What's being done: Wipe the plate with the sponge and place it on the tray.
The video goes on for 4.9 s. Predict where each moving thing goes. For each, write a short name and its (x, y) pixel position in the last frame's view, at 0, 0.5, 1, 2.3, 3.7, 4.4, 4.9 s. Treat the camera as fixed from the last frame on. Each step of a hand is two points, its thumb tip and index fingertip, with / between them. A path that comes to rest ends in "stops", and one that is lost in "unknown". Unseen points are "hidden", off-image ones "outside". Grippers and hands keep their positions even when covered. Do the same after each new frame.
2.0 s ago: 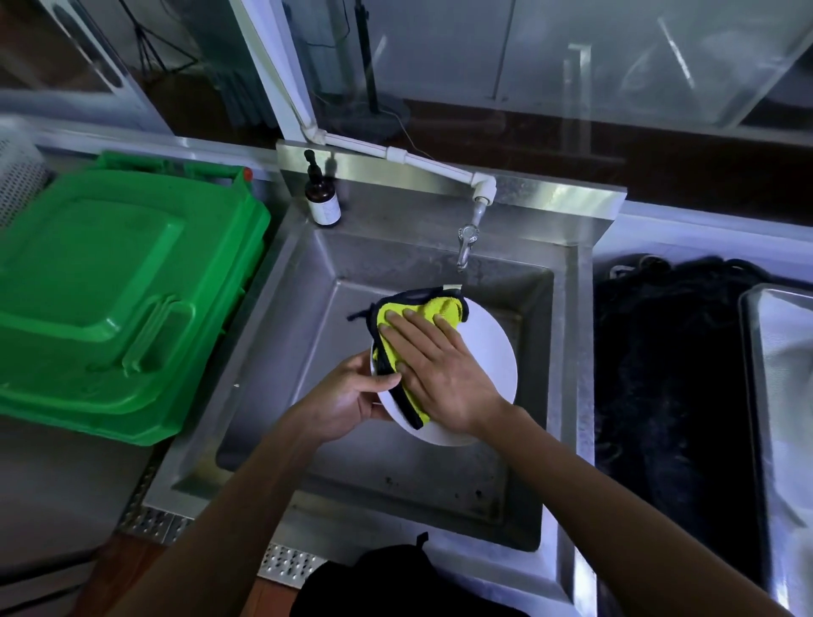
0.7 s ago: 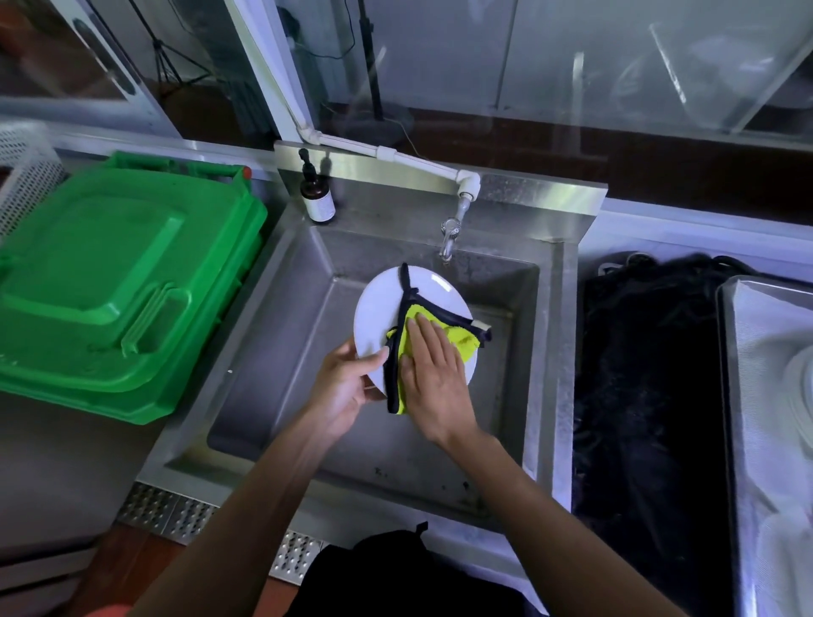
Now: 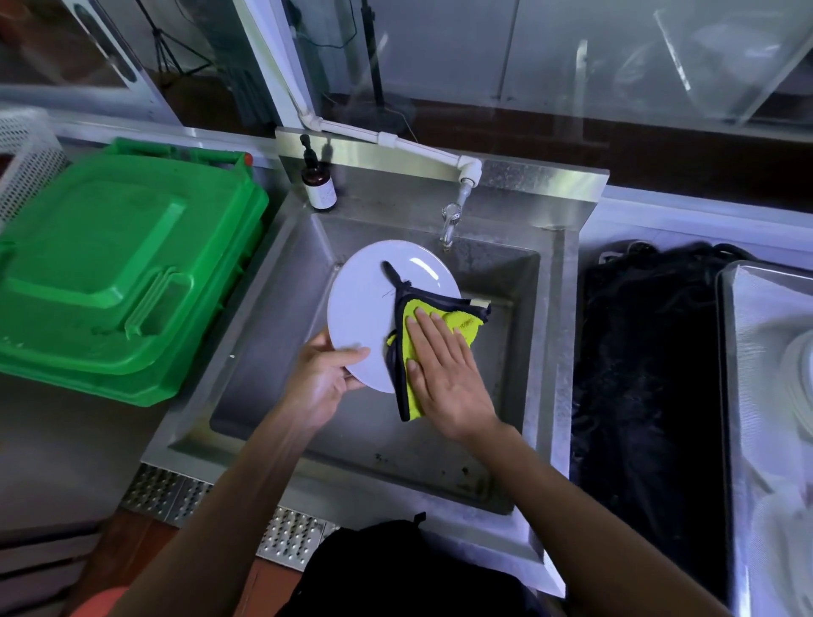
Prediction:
white plate: (394, 315) (391, 325) (401, 327) (394, 319) (393, 322) (419, 302) (410, 321)
yellow cleaning cloth with black trim: (434, 341) (434, 317) (395, 340) (415, 324) (445, 317) (467, 304) (456, 322)
left hand: (368, 355)/(369, 326) (360, 348)/(365, 329) (363, 343)/(373, 327) (369, 344)/(372, 322) (351, 342)/(366, 312) (331, 314)/(342, 315) (375, 314)/(385, 320)
right hand: (414, 360)/(414, 319) (425, 324)/(423, 287) (379, 369)/(370, 327) (390, 335)/(395, 299) (443, 303)/(449, 276) (482, 305)/(484, 280) (467, 344)/(455, 313)

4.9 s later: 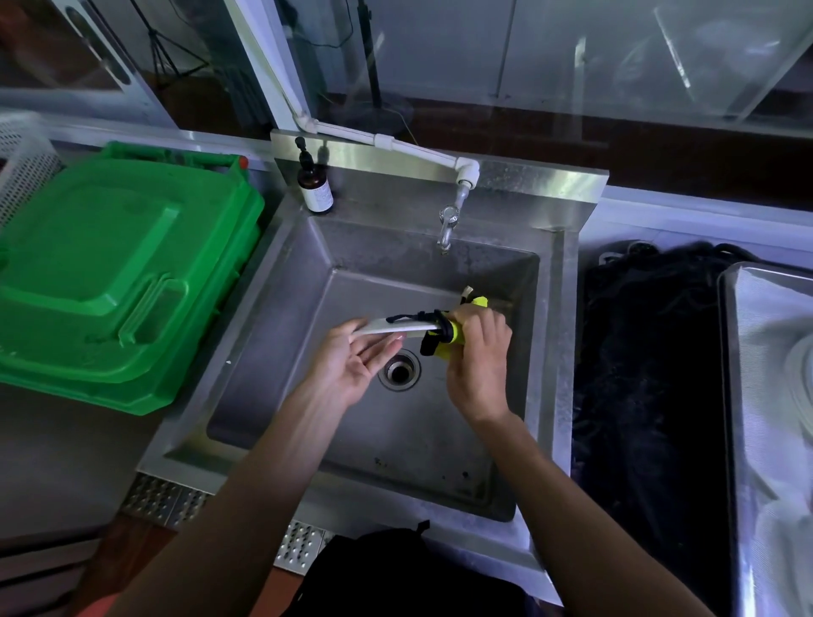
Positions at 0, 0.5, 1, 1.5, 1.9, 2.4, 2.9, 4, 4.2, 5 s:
white plate: (406, 327) (374, 317) (377, 321) (382, 313) (387, 318) (403, 347) (404, 374) (395, 338) (388, 328) (366, 313)
yellow cleaning cloth with black trim: (453, 328) (437, 350) (413, 333) (418, 332) (431, 328) (427, 312) (392, 320) (420, 316) (418, 326) (411, 338)
left hand: (372, 321)/(381, 326) (356, 322)/(354, 314) (363, 332)/(367, 320) (366, 329)/(372, 316) (369, 339)/(376, 324) (375, 368)/(385, 349) (379, 369)/(389, 359) (377, 367)/(380, 349) (374, 355)/(381, 340) (346, 339)/(357, 319)
right hand: (465, 350)/(452, 319) (447, 355)/(431, 316) (398, 333)/(398, 308) (395, 341)/(403, 313) (438, 320)/(443, 294) (437, 290)/(435, 269) (388, 318)/(373, 294) (430, 299)/(432, 277) (420, 319)/(429, 291) (421, 326)/(439, 300)

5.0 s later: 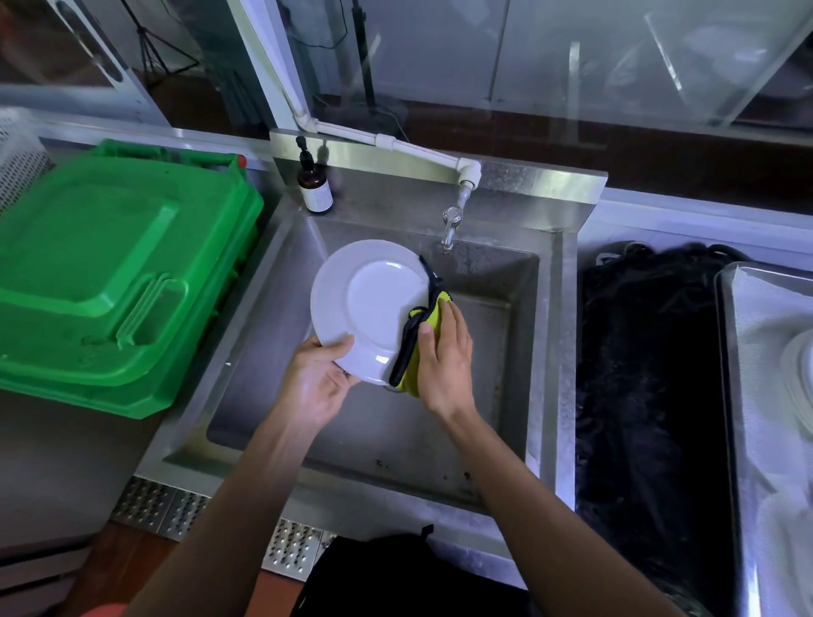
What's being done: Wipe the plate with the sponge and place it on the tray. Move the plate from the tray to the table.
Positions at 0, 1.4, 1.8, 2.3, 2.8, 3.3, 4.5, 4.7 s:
white plate: (375, 312) (400, 312) (481, 318) (739, 410) outside outside outside outside
yellow cleaning cloth with black trim: (419, 337) (438, 316) (540, 374) outside outside outside outside outside
left hand: (355, 338)/(365, 318) (381, 311)/(382, 313) (448, 333)/(480, 338) (691, 415)/(736, 438) outside outside outside (788, 576)/(793, 559)
right hand: (430, 325)/(446, 299) (433, 311)/(443, 275) (545, 366)/(565, 332) outside outside outside outside outside

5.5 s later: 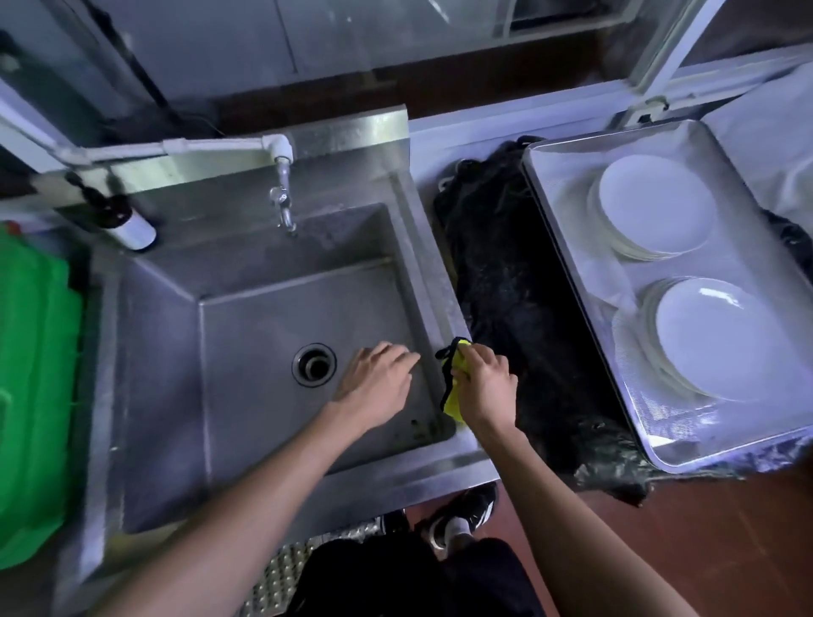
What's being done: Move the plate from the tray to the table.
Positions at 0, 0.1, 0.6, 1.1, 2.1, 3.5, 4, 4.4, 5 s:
white plate: (724, 338) (724, 338) (724, 338) (724, 338) (715, 338) outside outside outside hidden
stack of white plates: (715, 340) (715, 340) (715, 340) (715, 340) (710, 341) outside outside outside hidden
left hand: (406, 376)/(412, 357) (403, 382)/(409, 362) (427, 374)/(433, 350) (574, 361)/(583, 334) (682, 313)/(676, 283) outside outside outside unknown
right hand: (460, 372)/(461, 348) (460, 384)/(455, 361) (468, 381)/(468, 362) (659, 382)/(660, 362) (769, 367)/(784, 341) outside outside outside unknown

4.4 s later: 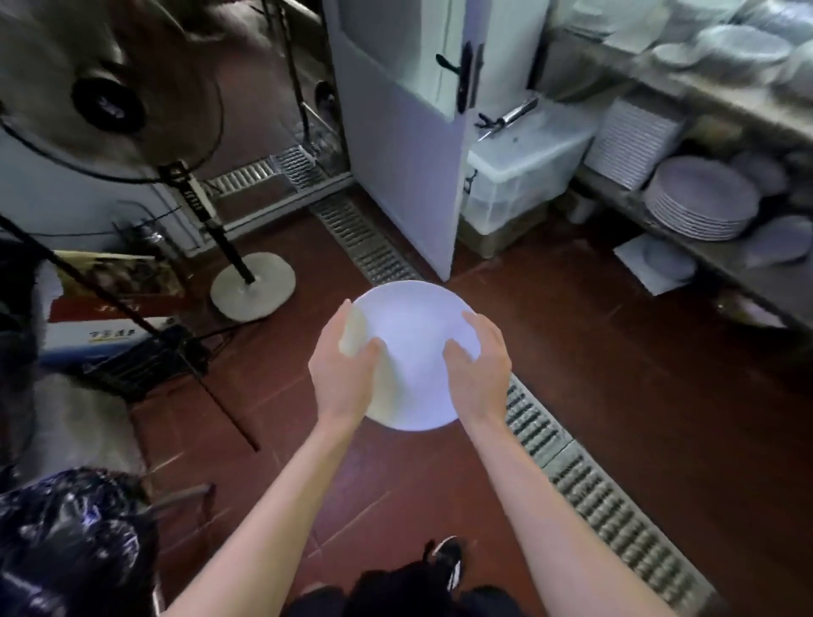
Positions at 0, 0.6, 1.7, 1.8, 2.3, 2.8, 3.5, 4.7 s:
white plate: (410, 355) (640, 300) outside outside outside outside outside outside
stack of white plates: (410, 357) (635, 305) outside outside outside outside outside outside
left hand: (376, 343)/(348, 302) (618, 272)/(613, 244) outside outside outside outside outside outside
right hand: (453, 343)/(462, 313) (697, 305)/(708, 282) outside outside outside outside outside outside

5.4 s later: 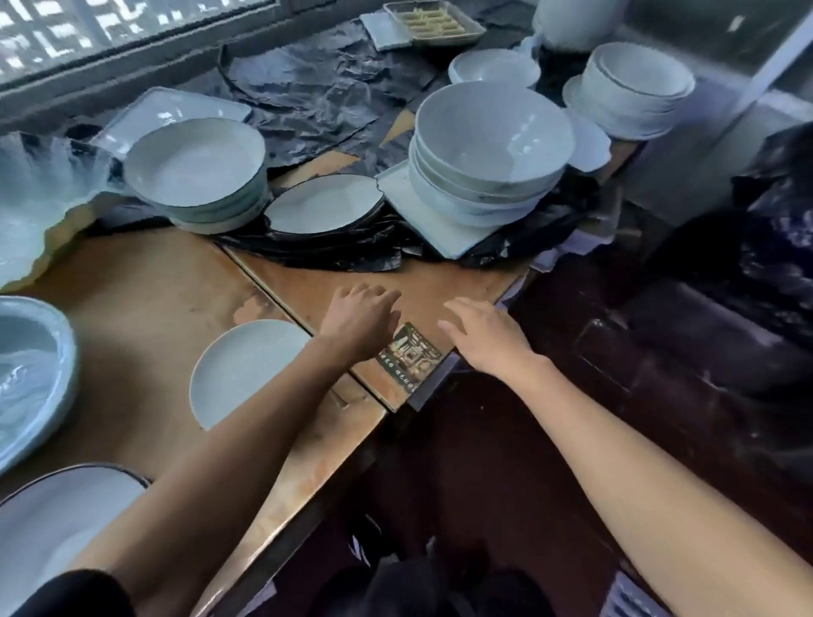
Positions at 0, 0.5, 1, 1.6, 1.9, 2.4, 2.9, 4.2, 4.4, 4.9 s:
left hand: (400, 310)/(398, 295) (683, 448)/(681, 428) outside outside outside unknown
right hand: (440, 321)/(446, 302) (723, 514)/(721, 489) outside outside outside unknown

